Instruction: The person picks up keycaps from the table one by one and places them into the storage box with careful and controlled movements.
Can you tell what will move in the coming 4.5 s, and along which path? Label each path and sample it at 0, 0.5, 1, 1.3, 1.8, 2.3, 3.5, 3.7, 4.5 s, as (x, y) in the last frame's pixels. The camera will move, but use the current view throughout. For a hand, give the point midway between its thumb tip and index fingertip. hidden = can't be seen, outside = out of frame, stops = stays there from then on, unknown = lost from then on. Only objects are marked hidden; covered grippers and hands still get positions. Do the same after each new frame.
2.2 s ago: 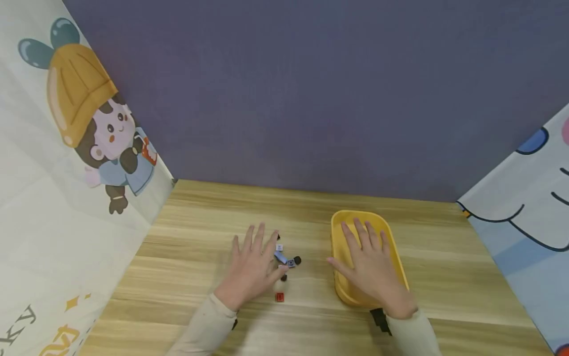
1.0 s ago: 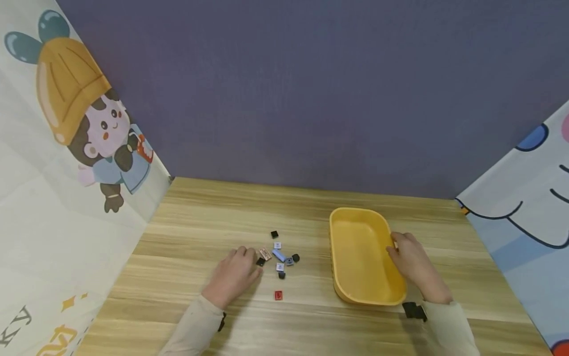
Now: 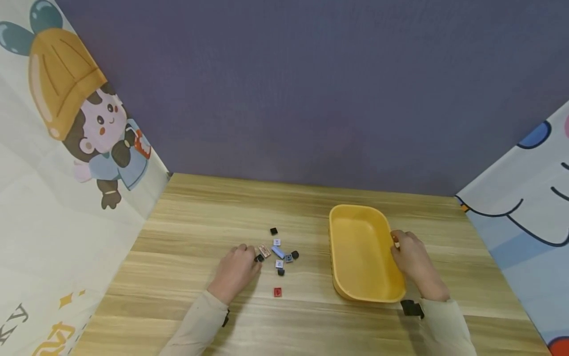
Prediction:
black square keycap: (260, 258) (269, 251) (309, 246) (333, 248) (358, 254) hidden (338, 259) stops
left hand: (257, 266) (269, 259) (307, 253) (332, 254) (355, 258) (357, 260) (275, 249) (269, 251) (264, 256)

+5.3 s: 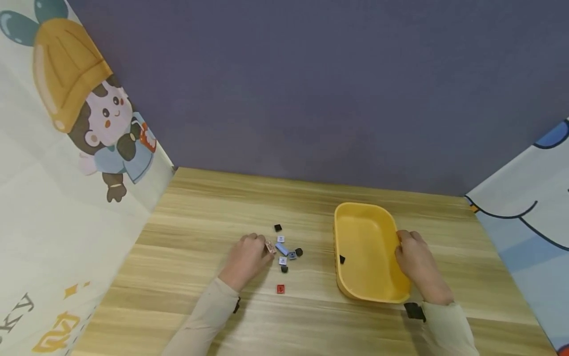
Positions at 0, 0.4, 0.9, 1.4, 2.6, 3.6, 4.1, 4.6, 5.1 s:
pink rectangular keycap: (270, 247) (277, 243) (304, 236) (346, 241) (373, 274) stops
left hand: (271, 255) (279, 250) (305, 240) (347, 246) (340, 245) (280, 227) (279, 232) (277, 233) (289, 230)

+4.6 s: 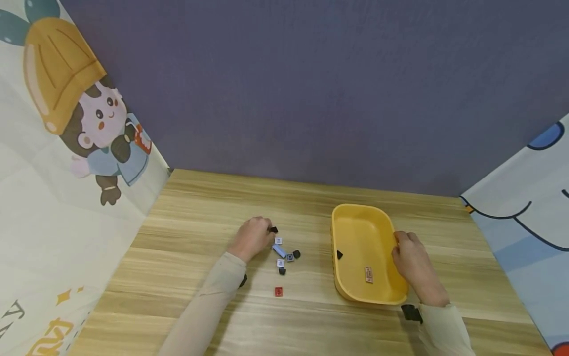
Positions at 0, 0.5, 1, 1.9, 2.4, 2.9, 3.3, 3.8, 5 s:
black square keycap: (273, 229) (286, 227) (326, 237) (353, 243) (369, 247) stops
left hand: (275, 235) (286, 232) (328, 240) (360, 262) (336, 252) (294, 259) (281, 264) stops

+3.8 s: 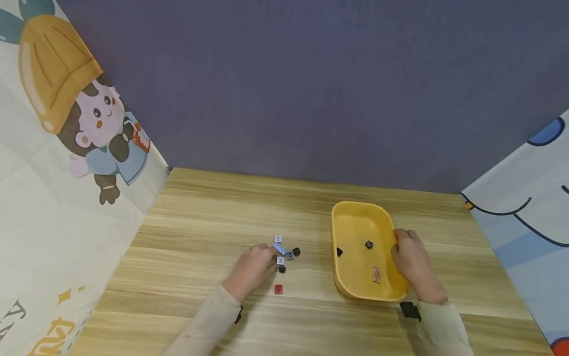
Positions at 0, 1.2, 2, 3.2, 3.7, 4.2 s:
white square keycap: (280, 260) (280, 259) (322, 244) hidden (348, 260) (348, 260)
left hand: (281, 262) (283, 262) (321, 245) (357, 248) (333, 249) (305, 242)

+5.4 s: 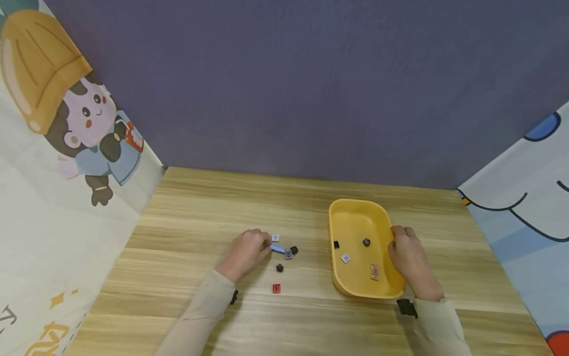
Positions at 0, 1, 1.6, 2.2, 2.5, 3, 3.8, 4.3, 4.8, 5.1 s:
blue rectangular keycap: (277, 248) (278, 251) (277, 247) (277, 247) (277, 248) (287, 241) (340, 240) (357, 248) (346, 278) (346, 278)
left hand: (273, 250) (275, 250) (274, 249) (273, 250) (273, 252) (284, 244) (333, 241) (350, 250) (351, 251) (333, 245)

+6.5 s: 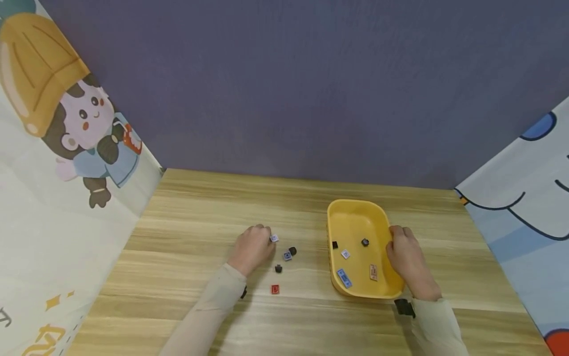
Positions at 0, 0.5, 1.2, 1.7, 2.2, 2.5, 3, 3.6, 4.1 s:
white square keycap: (274, 238) (274, 239) (279, 237) (284, 235) (316, 233) (341, 242) (355, 252) (347, 255) (339, 258)
left hand: (272, 243) (272, 243) (278, 240) (285, 239) (316, 236) (340, 245) (355, 252) (344, 253) (302, 259)

